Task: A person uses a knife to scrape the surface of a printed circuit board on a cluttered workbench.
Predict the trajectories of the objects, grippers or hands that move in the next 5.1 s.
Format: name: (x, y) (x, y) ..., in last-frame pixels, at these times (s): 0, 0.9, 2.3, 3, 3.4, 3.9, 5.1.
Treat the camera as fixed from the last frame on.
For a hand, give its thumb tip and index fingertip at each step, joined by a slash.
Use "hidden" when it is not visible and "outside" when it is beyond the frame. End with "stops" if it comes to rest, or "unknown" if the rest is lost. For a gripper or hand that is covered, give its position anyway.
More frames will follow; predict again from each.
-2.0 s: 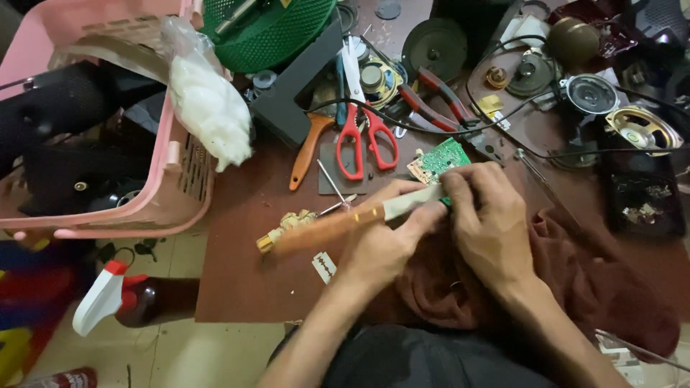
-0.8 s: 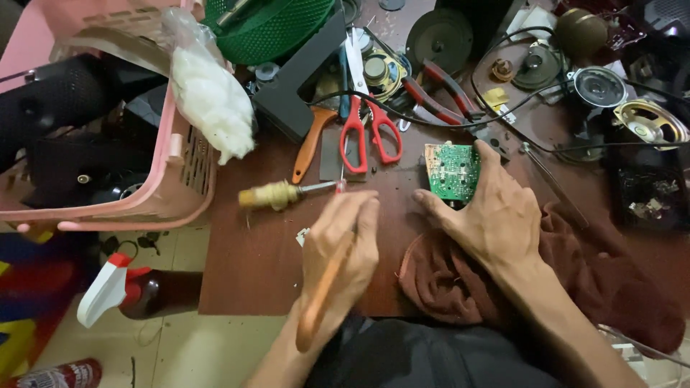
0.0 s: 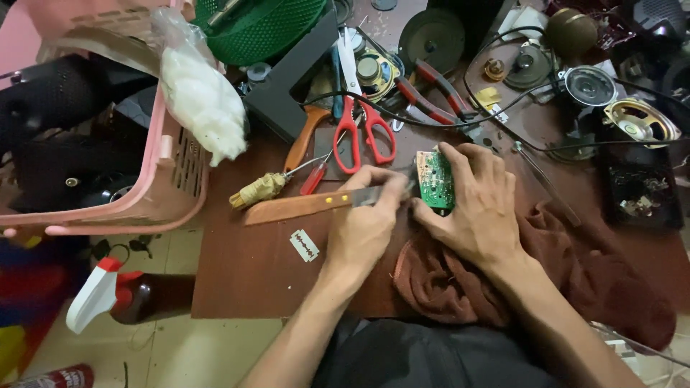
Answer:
wooden-handled knife: (329, 202) (329, 176) (345, 211) (366, 258) (346, 232) stops
left hand: (403, 177)/(405, 185) (413, 175)/(405, 173) (417, 184)/(415, 186) (422, 206)/(427, 197) (411, 187)/(418, 179) (410, 193)/(417, 192) (414, 189)/(421, 189)
right hand: (415, 203)/(444, 148) (418, 207)/(438, 151) (417, 212)/(441, 144) (418, 209)/(439, 144) (422, 197)/(435, 143) (418, 195)/(430, 149) (416, 196)/(429, 149)

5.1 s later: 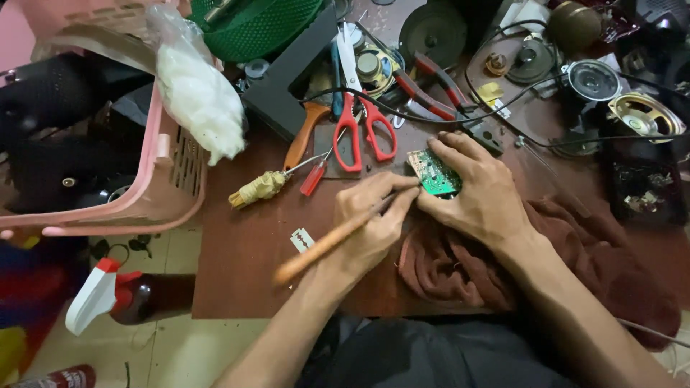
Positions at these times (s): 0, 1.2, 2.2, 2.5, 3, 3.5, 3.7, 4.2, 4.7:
wooden-handled knife: (347, 230) (325, 193) (351, 249) (353, 243) (337, 221) (338, 223) (342, 227) (346, 234) (349, 235)
left hand: (416, 187)/(423, 187) (405, 171)/(408, 175) (415, 192)/(416, 187) (417, 196)/(421, 193) (415, 184)/(418, 180) (418, 190)/(421, 188) (416, 187)/(418, 183) (415, 190)/(418, 188) (413, 191)/(417, 191)

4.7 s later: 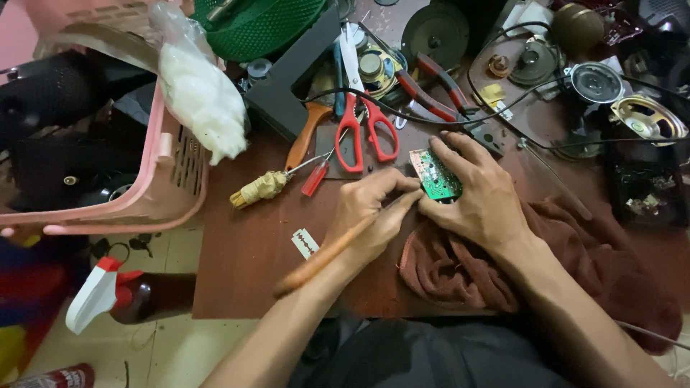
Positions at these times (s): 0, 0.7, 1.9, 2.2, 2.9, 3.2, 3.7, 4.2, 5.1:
wooden-handled knife: (350, 236) (351, 236) (342, 233) (347, 238) (348, 240) (348, 236) (348, 235) (353, 241) (353, 252)

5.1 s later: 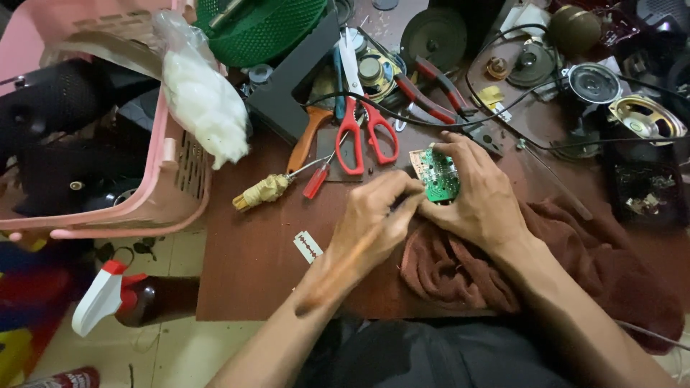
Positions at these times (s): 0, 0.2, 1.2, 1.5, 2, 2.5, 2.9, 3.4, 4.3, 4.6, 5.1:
wooden-handled knife: (354, 253) (351, 247) (344, 231) (351, 245) (351, 247) (352, 248) (353, 243) (352, 248) (355, 242) (350, 235) (332, 188)
left hand: (418, 196)/(425, 197) (418, 198)/(422, 198) (419, 196)/(420, 194) (417, 197)/(421, 194) (417, 197)/(419, 196) (417, 200)/(419, 198) (420, 201)/(423, 202) (418, 207)/(422, 204) (420, 196)/(424, 196) (418, 192)/(420, 193) (415, 178)/(414, 176)

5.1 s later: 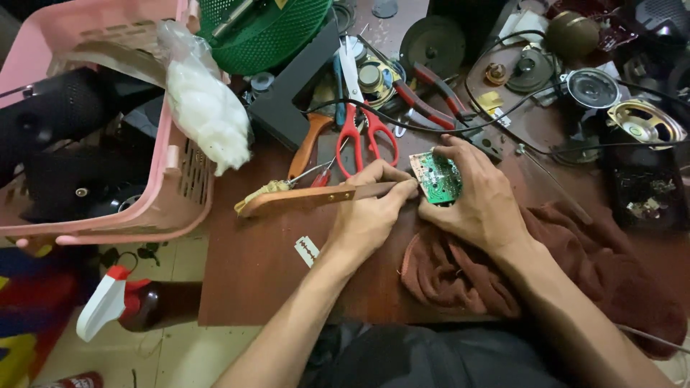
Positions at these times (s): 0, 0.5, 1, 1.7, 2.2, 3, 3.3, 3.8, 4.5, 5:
wooden-handled knife: (332, 194) (329, 195) (317, 190) (331, 204) (330, 208) (331, 205) (335, 205) (313, 192) (340, 235) (383, 267)
left hand: (414, 183)/(412, 181) (410, 182)/(412, 179) (406, 180)/(401, 180) (417, 187)/(417, 186) (413, 187)/(412, 190) (414, 183)/(413, 190) (415, 182)/(413, 189) (402, 181)/(397, 184) (410, 198)/(406, 197) (406, 205)/(408, 203)
right hand: (421, 202)/(437, 153) (417, 201)/(437, 153) (421, 217)/(438, 148) (419, 205)/(438, 144) (420, 200)/(438, 145) (419, 201)/(439, 144) (420, 202)/(438, 144) (412, 206)/(440, 144) stops

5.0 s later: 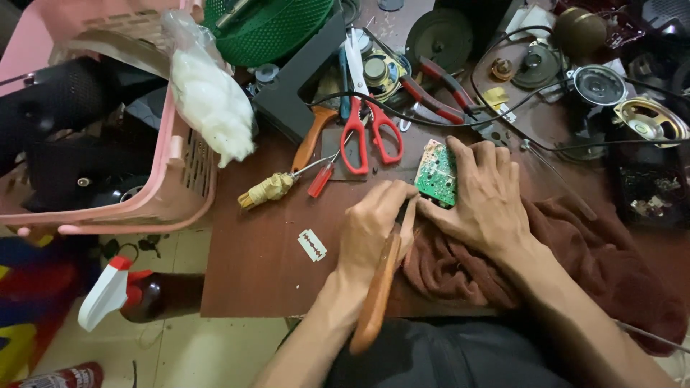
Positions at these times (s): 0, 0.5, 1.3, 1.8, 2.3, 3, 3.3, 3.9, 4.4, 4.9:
wooden-handled knife: (388, 262) (366, 257) (367, 253) (364, 250) (360, 252) (357, 252) (356, 253) (338, 226) (327, 205) (329, 205)

